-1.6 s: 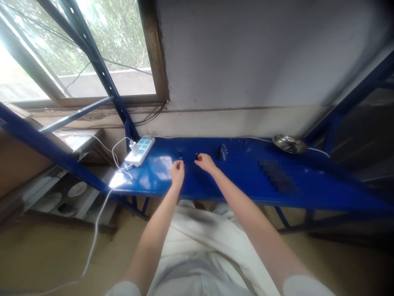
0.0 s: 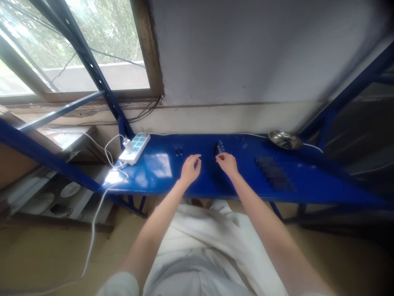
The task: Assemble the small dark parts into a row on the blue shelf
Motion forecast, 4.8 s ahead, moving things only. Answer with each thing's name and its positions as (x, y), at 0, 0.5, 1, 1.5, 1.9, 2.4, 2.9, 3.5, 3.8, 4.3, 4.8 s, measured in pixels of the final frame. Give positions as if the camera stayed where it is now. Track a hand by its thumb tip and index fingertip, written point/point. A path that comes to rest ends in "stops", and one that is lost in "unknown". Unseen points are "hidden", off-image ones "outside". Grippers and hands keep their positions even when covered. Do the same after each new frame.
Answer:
small dark cylindrical part: (215, 153) (216, 153) (207, 155) (198, 158) (201, 160) (208, 160) (208, 162) (198, 155) (187, 151) stops
left hand: (199, 161)/(202, 156) (213, 159)/(219, 152) (207, 156)/(207, 155) (201, 158)/(200, 157) (202, 159)/(202, 156) (208, 163)/(211, 157) (208, 163)/(210, 161) (176, 159)/(177, 159) stops
right hand: (217, 157)/(215, 159) (223, 158)/(223, 157) (221, 156)/(222, 156) (210, 158)/(210, 160) (210, 160)/(210, 163) (211, 161)/(211, 163) (210, 162)/(209, 163) (195, 157)/(195, 157) (187, 155)/(187, 155) (186, 155)/(186, 155) (216, 156)/(215, 156)

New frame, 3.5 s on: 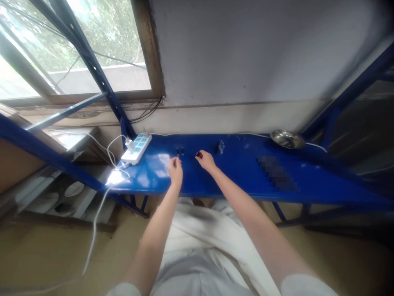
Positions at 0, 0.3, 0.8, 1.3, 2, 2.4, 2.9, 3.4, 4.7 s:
small dark cylindrical part: (199, 155) (189, 151) stops
left hand: (177, 159)/(179, 159) (178, 159)/(179, 159) (178, 159)/(180, 159) (179, 159)/(180, 159) (180, 160)/(181, 160) (180, 160)/(182, 160) (184, 161)/(186, 161) (218, 160)/(219, 147) (215, 158)/(214, 157)
right hand: (196, 157)/(196, 157) (188, 155)/(188, 155) (187, 154)/(187, 155) (218, 156)/(216, 156) (220, 154)/(221, 153) (222, 154)/(222, 155) stops

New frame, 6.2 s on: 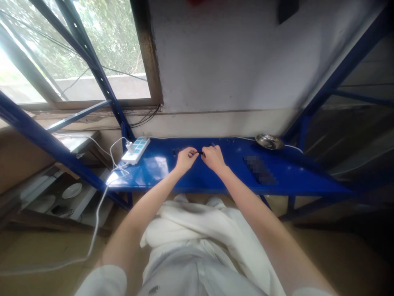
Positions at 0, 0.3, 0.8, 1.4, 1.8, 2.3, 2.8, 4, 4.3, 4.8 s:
small dark cylindrical part: (199, 153) (198, 154) (200, 153) (187, 152) stops
left hand: (197, 154)/(197, 152) (195, 155)/(195, 153) (173, 161)/(174, 161) (172, 161)/(173, 163) (172, 161)/(173, 163) (172, 162)/(173, 164) (172, 162)/(174, 164) (181, 160)/(183, 160) (207, 156)/(209, 150) (207, 154)/(210, 143)
right hand: (205, 154)/(204, 156) (199, 157)/(199, 157) (198, 159)/(198, 160) (188, 156)/(187, 156) (187, 156)/(187, 156) (204, 155)/(204, 156) (212, 153)/(214, 152) (219, 154)/(219, 154) stops

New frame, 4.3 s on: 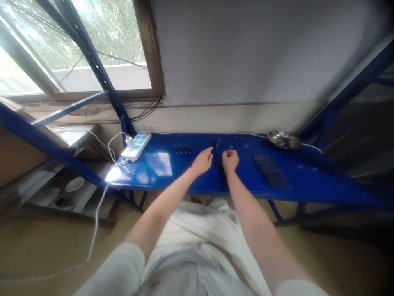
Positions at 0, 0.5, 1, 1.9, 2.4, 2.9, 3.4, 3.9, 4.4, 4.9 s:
small dark cylindrical part: (214, 146) (214, 146) (215, 145) (212, 147) (214, 148) (213, 150) (218, 153) (217, 152) (219, 155) (218, 156)
left hand: (212, 155)/(214, 148) (212, 152)/(215, 140) (214, 149)/(217, 147) (211, 148)/(213, 148) (213, 148)/(214, 149) (213, 150)/(216, 149) (212, 158)/(220, 151) (217, 151)/(220, 152) (215, 156)/(217, 154) (192, 154)/(194, 153)
right hand: (226, 152)/(227, 153) (226, 153)/(227, 153) (226, 152)/(227, 153) (221, 155)/(221, 156) (220, 155)/(220, 156) (219, 156)/(219, 156) (218, 154)/(219, 156) stops

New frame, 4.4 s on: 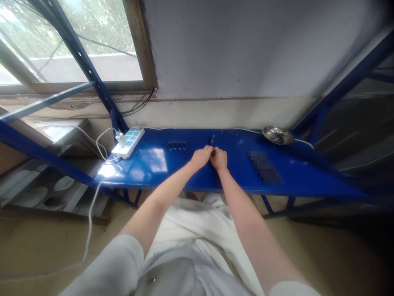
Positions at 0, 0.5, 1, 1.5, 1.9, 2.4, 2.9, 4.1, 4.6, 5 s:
small dark cylindrical part: (212, 151) (212, 153) (194, 148) (189, 146) stops
left hand: (209, 153)/(211, 151) (185, 151)/(188, 150) (173, 153)/(176, 154) (173, 153)/(176, 154) (173, 154)/(176, 155) (173, 154)/(177, 154) (173, 154)/(176, 154) (208, 144)/(211, 136) (209, 143)/(211, 142) (207, 145)/(209, 144)
right hand: (211, 152)/(212, 153) (210, 151)/(210, 153) (192, 151)/(193, 151) (189, 150)/(189, 149) (189, 150)/(189, 149) (218, 146)/(216, 146) (212, 144)/(213, 143) (217, 147)/(218, 148) (216, 147)/(217, 148) (212, 149)/(213, 151)

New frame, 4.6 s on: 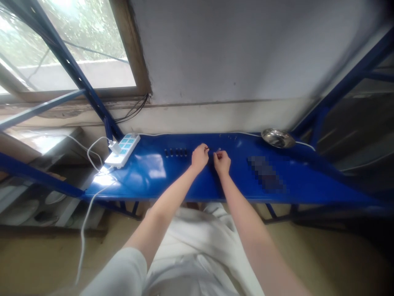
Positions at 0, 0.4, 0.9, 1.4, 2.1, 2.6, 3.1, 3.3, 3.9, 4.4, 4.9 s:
small dark cylindrical part: (207, 150) (204, 154) (207, 157) (199, 156) (192, 154) stops
left hand: (207, 149)/(209, 149) (205, 152)/(207, 151) (207, 157)/(209, 155) (178, 158)/(180, 159) (173, 160)/(176, 164) (174, 162)/(177, 166) stops
right hand: (215, 154)/(216, 155) (211, 156)/(211, 157) (208, 158)/(208, 159) (195, 159)/(196, 158) (191, 158)/(193, 154) (207, 162)/(205, 162) (205, 163)/(204, 164) (205, 163)/(204, 164) (205, 163)/(204, 164) (203, 163)/(202, 163) (191, 158)/(193, 156)

